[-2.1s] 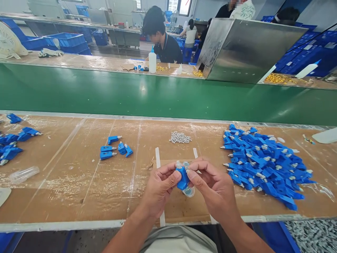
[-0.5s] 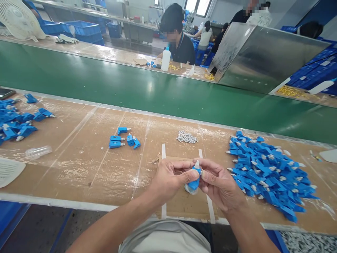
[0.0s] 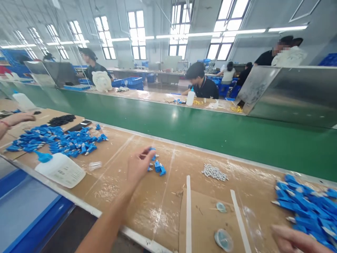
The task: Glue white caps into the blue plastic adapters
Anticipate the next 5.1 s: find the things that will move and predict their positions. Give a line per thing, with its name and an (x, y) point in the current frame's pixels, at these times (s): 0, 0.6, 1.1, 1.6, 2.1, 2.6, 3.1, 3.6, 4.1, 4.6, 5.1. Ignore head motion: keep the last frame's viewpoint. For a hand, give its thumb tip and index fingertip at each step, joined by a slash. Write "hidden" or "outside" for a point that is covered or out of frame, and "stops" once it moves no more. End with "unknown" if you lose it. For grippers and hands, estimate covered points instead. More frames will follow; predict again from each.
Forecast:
blue plastic adapter: (152, 152) (160, 156) stops
blue plastic adapter: hidden hidden hidden (285, 186) (289, 204) (234, 196) (217, 194) (214, 194) (226, 211) (233, 220) (232, 220)
thin wooden glue stick: hidden hidden hidden hidden hidden hidden (236, 233) (232, 232) (258, 218) (248, 214) (245, 215)
left hand: (159, 151)/(157, 150) (163, 145)/(157, 148) (179, 164)/(177, 161) (219, 197)/(220, 200) (282, 222)/(285, 200) (239, 195)/(240, 191) (215, 192)/(224, 190) (213, 192)/(220, 191) (226, 205)/(233, 210) (235, 212)/(240, 218) (235, 213)/(239, 218)

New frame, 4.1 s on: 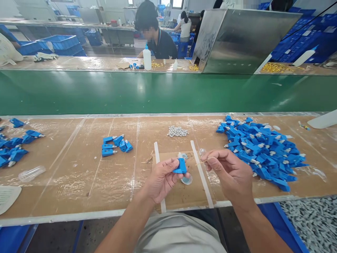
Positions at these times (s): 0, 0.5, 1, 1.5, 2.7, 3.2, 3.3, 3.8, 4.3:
blue plastic adapter: (180, 166) (184, 170) (183, 170) (178, 170) (159, 165) (165, 162) (167, 162) (175, 159) (181, 162)
thin wooden glue stick: (201, 161) (193, 162) (191, 163) (198, 163) hidden hidden hidden hidden hidden
left hand: (180, 161)/(185, 163) (185, 164)/(190, 166) (185, 165)/(189, 167) (179, 164)/(181, 166) (160, 162)/(161, 163) unknown
right hand: (209, 159)/(207, 161) (203, 160)/(202, 162) (198, 163)/(197, 165) (205, 163)/(204, 167) (184, 136)/(183, 138) unknown

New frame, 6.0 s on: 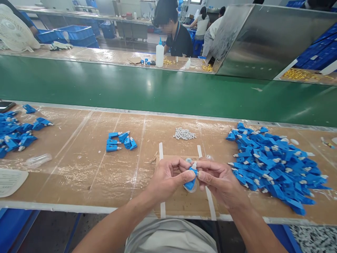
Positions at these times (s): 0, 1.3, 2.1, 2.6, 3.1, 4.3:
blue plastic adapter: (191, 178) hidden (105, 137) stops
blue plastic adapter: hidden (236, 119) (179, 160) (175, 168) (176, 169) (191, 175)
left hand: (198, 173)/(194, 174) (117, 128)/(117, 126) (181, 155)/(188, 154) (173, 161)/(178, 164) (176, 163)/(179, 167) (193, 168)/(194, 177)
right hand: (198, 174)/(192, 164) (229, 114)/(232, 111) (199, 174)/(197, 169) unknown

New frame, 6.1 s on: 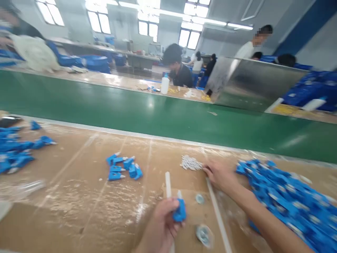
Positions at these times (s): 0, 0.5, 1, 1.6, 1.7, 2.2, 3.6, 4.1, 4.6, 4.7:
blue plastic adapter: (180, 210) (187, 197) (194, 183) (210, 191) (209, 190) (207, 189) (213, 214) (154, 182) (111, 159) (111, 159)

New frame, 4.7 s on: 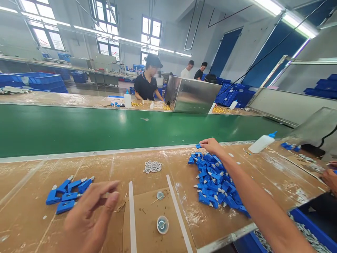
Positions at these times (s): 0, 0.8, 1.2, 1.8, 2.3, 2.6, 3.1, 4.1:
blue plastic adapter: (200, 145) (161, 196) (149, 197) (149, 201) (160, 212) (162, 217) (162, 219) (147, 216)
thin wooden glue stick: hidden hidden (171, 224) (167, 223) (177, 207) (169, 207) (168, 209) hidden
left hand: (119, 196)/(119, 185) (169, 203)/(161, 189) (152, 193)/(154, 191) (150, 196)/(153, 193) (159, 204)/(168, 206) (161, 207)/(167, 218) (161, 208)/(169, 216) (146, 208)/(152, 207)
right hand: (195, 144)/(196, 144) (179, 193)/(177, 198) (169, 224)/(171, 223) (168, 224)/(168, 232) (183, 201)/(183, 205) (178, 207)/(177, 206) (175, 210)/(172, 211) (171, 182)/(171, 184)

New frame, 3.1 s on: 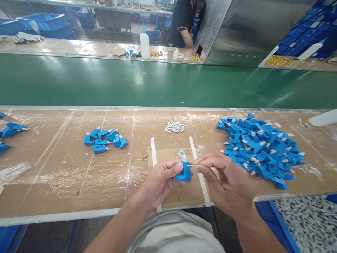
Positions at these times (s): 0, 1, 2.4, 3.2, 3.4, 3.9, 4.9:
blue plastic adapter: (184, 171) (166, 166) (174, 164) (182, 163) (183, 164) (181, 163) (161, 154)
thin wooden glue stick: (193, 165) hidden hidden hidden hidden hidden (190, 152)
left hand: (184, 163)/(192, 171) (166, 159)/(171, 160) (173, 158)/(179, 158) (180, 157)/(189, 154) (181, 159)/(190, 155) (182, 159)/(188, 154) (157, 148)/(160, 148)
right hand: (201, 167)/(199, 168) (191, 141)/(191, 143) (205, 147)/(200, 153) (192, 160)/(190, 163) (189, 160)/(187, 164) (187, 160)/(186, 163) (201, 167)/(190, 156)

